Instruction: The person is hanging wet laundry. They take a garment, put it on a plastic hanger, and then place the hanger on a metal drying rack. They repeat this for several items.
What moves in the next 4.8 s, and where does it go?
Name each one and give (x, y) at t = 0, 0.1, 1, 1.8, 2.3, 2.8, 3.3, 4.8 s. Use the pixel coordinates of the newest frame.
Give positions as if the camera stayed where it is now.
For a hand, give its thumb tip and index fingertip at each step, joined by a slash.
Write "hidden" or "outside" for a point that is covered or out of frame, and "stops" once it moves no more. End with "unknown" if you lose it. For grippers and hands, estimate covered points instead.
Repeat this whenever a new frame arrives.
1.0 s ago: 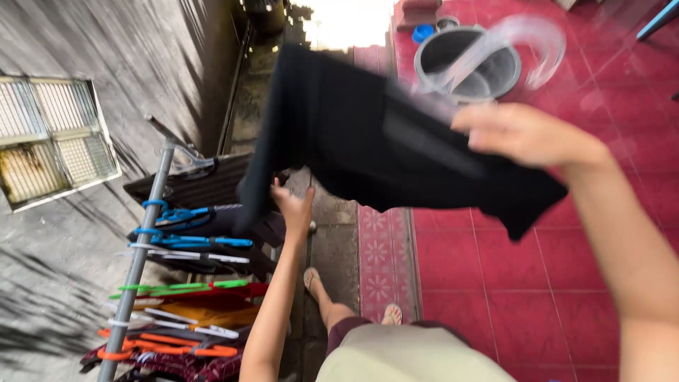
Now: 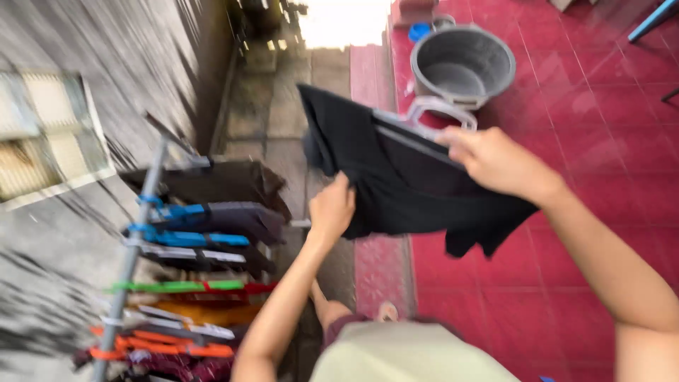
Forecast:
black shirt: (408, 180) (407, 170) (313, 194) (294, 137) (308, 102) (313, 60) (290, 55) (288, 77)
clear plastic hanger: (419, 125) (424, 108) (293, 162) (298, 104) (298, 90) (318, 18) (295, 26) (259, 45)
left hand: (352, 194)/(348, 198) (347, 188)/(345, 191) (278, 189)/(262, 176) (291, 88)/(305, 95) (242, 62)/(249, 50) (327, 144)/(322, 127) (363, 101)/(369, 84) (331, 81)/(324, 86)
right hand: (450, 149)/(437, 136) (447, 147)/(434, 131) (322, 169)/(324, 165) (311, 107)/(311, 87) (315, 89)/(327, 87) (336, 22)/(343, 27) (319, 31)/(325, 38) (280, 53)/(270, 63)

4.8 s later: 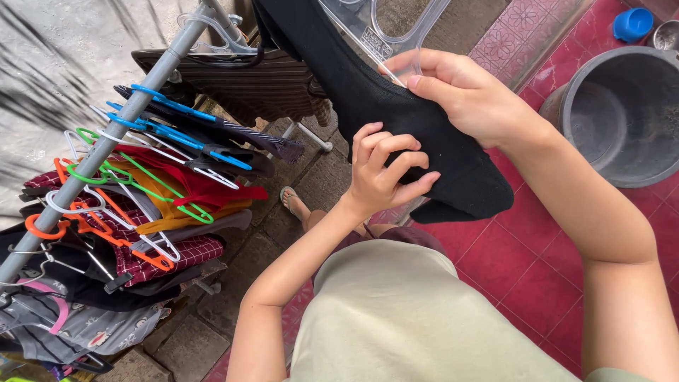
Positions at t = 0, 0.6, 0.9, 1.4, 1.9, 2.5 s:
black shirt: (387, 115) (378, 122) (384, 124) (372, 145) (291, 143) (220, 99)
clear plastic hanger: (384, 37) (378, 47) (386, 52) (356, 81) (264, 97) (197, 69)
left hand: (437, 166)/(424, 162) (435, 182)/(438, 163) (439, 189)/(423, 172) (370, 171)/(367, 158) (240, 115)/(236, 106) (143, 60)/(147, 52)
right hand: (404, 79)/(381, 74) (400, 92)/(373, 86) (407, 95)/(380, 87) (384, 119)/(360, 110) (286, 118)/(291, 120) (223, 92)/(219, 83)

